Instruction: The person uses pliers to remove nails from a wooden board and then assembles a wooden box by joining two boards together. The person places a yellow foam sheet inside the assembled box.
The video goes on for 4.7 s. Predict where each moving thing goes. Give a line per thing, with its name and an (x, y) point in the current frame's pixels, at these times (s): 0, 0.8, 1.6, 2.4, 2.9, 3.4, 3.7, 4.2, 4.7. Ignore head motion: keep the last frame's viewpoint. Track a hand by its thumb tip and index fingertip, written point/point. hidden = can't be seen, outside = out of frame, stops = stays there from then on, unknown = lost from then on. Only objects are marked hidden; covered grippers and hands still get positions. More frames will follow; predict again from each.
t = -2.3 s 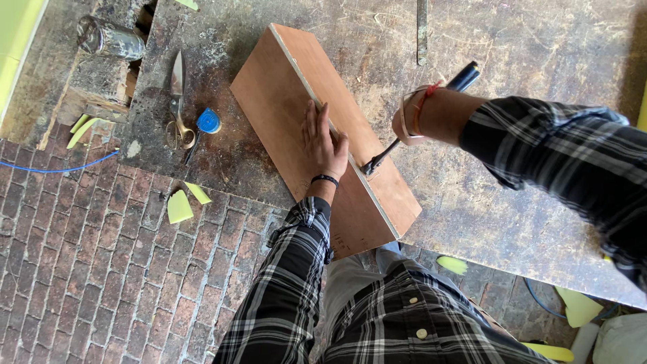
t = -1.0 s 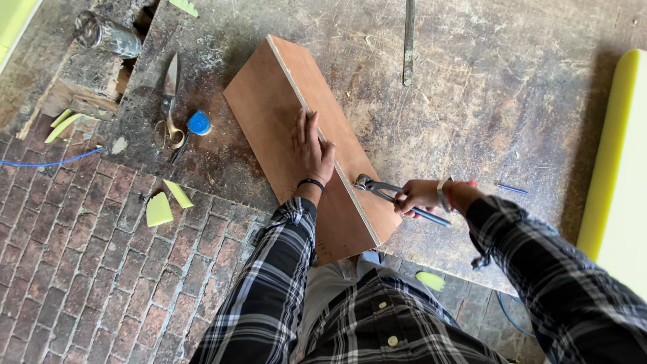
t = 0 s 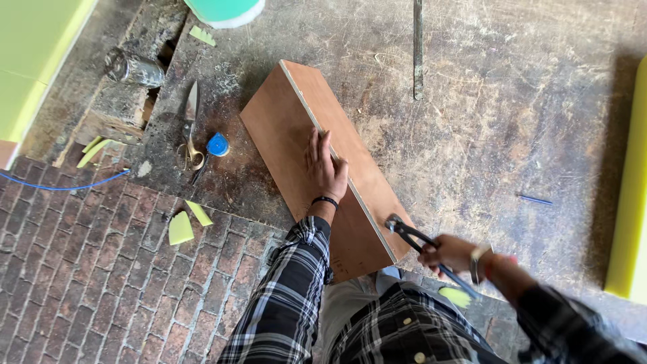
L-shaped plywood board assembly: (327, 170) (327, 164) (337, 157) (380, 231) (366, 212) (368, 202) (383, 224) (356, 253) (329, 253)
blue-handled pincer pliers: (425, 246) (373, 250) (392, 289) outside (416, 326) (391, 299) (392, 304) (363, 293) (357, 304)
left hand: (343, 157)/(327, 128) (333, 227)/(339, 213) (338, 226)/(342, 229) (306, 167)/(324, 176) (382, 101)/(380, 68) (321, 203)/(337, 174) (328, 215)/(343, 192) (335, 220)/(337, 214) (348, 206)/(342, 198)
right hand: (418, 256)/(419, 260) (371, 268)/(365, 264) (383, 287)/(376, 275) outside (401, 327)/(400, 317) (378, 327)/(399, 304) (378, 338)/(405, 316) (339, 326)/(378, 307) (328, 336)/(371, 316)

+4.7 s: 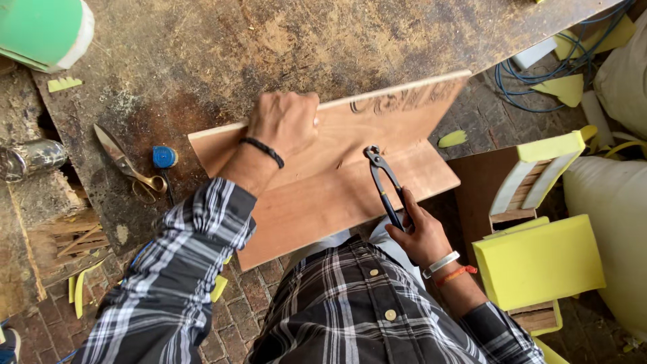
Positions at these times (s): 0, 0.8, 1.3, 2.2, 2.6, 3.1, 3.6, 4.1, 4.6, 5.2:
L-shaped plywood board assembly: (334, 167) (276, 136) (278, 135) (291, 132) (292, 130) (290, 129) (300, 90) (284, 97) (274, 105) (280, 112)
blue-handled pincer pliers: (388, 187) (341, 158) (327, 158) (339, 158) (339, 157) (353, 142) (405, 149) (391, 140) (404, 115) (339, 39)
left hand: (313, 112)/(304, 113) (254, 60)/(240, 64) (252, 74)/(238, 83) (262, 89)/(254, 90) (262, 90)/(249, 93) (264, 91)/(247, 89) (267, 134)/(272, 125) (234, 131)/(219, 111) (335, 84)/(277, 94) (319, 93)/(261, 122)
right hand: (389, 230)/(405, 185) (348, 202)/(359, 157) (340, 199)/(341, 153) (350, 194)/(352, 149) (349, 194)/(351, 151) (359, 188)/(368, 142) (395, 199)/(412, 162) (395, 186)/(394, 157) (407, 138)/(403, 123) (364, 31)/(333, 24)

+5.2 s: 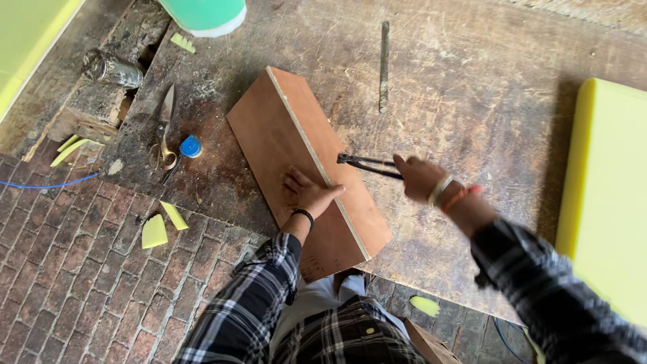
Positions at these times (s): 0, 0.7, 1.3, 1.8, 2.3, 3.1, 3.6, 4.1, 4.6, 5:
blue-handled pincer pliers: (389, 168) (349, 128) (370, 148) (361, 137) (363, 162) (361, 162) (359, 121) (349, 123) (363, 153) (390, 191)
left hand: (343, 188)/(288, 167) (358, 198)/(298, 175) (357, 199)/(298, 175) (354, 198)/(297, 173) (351, 197)/(294, 173) (350, 196)/(294, 172) (352, 194)/(294, 172) (356, 195)/(297, 173) stops
right hand: (411, 180)/(395, 154) (388, 120)/(386, 119) (393, 158)/(395, 155) (387, 142)/(399, 140) (380, 176)/(379, 171) (374, 178)/(379, 171) (380, 119)/(389, 114) (378, 109)/(365, 119) (384, 171)/(390, 165) (390, 210)/(391, 210)

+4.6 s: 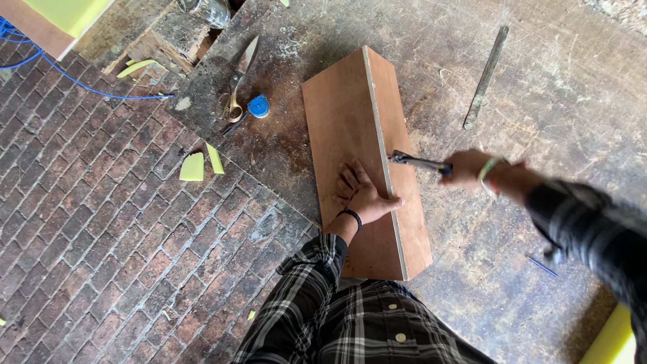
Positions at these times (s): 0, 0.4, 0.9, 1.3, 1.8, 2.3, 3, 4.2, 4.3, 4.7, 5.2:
blue-handled pincer pliers: (430, 165) (440, 210) (449, 259) (388, 265) (329, 258) (289, 217) (295, 25) (282, 41) stops
left hand: (402, 203)/(351, 159) (403, 202)/(352, 160) (385, 195)/(344, 151) (362, 210)/(375, 206) (277, 181)/(285, 179) (222, 178)/(227, 177) (184, 142)/(192, 140) (205, 169)/(215, 173) (217, 173)/(229, 179) (246, 190)/(255, 185) (305, 217)/(296, 204)
right hand: (439, 186)/(447, 181) (429, 226)/(428, 224) (424, 264)/(421, 264) (379, 269)/(378, 268) (337, 260)/(338, 250) (308, 212)/(306, 204) (303, 52)/(323, 45) (293, 197)/(302, 187) (312, 210)/(321, 201) (372, 234)/(398, 215) (371, 227)/(396, 197)

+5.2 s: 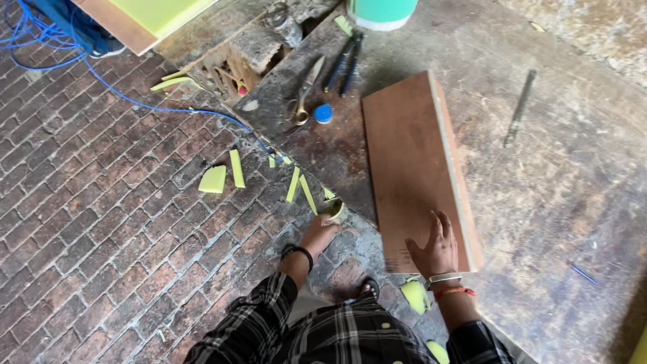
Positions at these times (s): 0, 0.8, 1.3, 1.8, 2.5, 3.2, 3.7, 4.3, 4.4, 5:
L-shaped plywood board assembly: (420, 174) (428, 146) (400, 166) (391, 190) (389, 186) (390, 167) (395, 190) (390, 203) (387, 204) (384, 204)
left hand: (342, 224)/(330, 214) (372, 191)/(372, 188) (312, 205)/(323, 198) (294, 219)/(315, 203) (294, 210)/(317, 199) (404, 182)/(399, 166) (427, 187)/(437, 158) (384, 225)/(398, 206) (387, 222)/(401, 204) (386, 220)/(397, 202)
right hand: (409, 237)/(435, 209) (391, 233)/(389, 222) (418, 221)/(422, 203) (399, 263)/(405, 234) (427, 253)/(425, 229) (473, 244)/(482, 240) (497, 220)/(491, 231) (485, 232)/(472, 236) (480, 238)/(468, 237) (476, 237)/(467, 237)

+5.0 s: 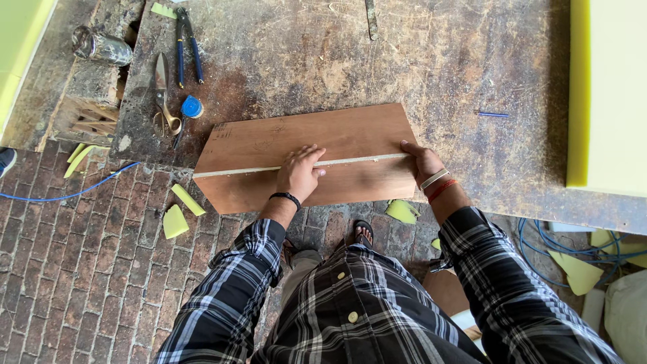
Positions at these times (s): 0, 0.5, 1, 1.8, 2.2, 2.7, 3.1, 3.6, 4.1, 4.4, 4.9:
L-shaped plywood board assembly: (308, 160) (312, 160) (326, 89) (299, 117) (320, 111) (325, 111) stops
blue-handled pincer pliers: (187, 47) (187, 47) (187, 47) (187, 47) (187, 47) (187, 47) (187, 47) (190, 44) (201, 45) (192, 41) (211, 149)
left hand: (322, 171)/(322, 149) (214, 152)/(177, 153) (201, 118)/(196, 113) (277, 136)/(273, 116) (276, 94)/(290, 85) (202, 92)/(204, 74) (205, 117)/(187, 107) (235, 83)/(203, 68) (247, 76)/(216, 69) (231, 70)/(229, 76) (241, 212)/(237, 185)
right hand: (403, 138)/(398, 142) (405, 140)/(399, 144) (448, 125)/(441, 120) (361, 209)/(354, 189) (331, 209)/(328, 190) (298, 185)/(302, 172) (282, 185)/(287, 176) (281, 191)/(285, 183) (279, 196)/(280, 188) (275, 202)/(277, 196) (224, 179)/(231, 169)

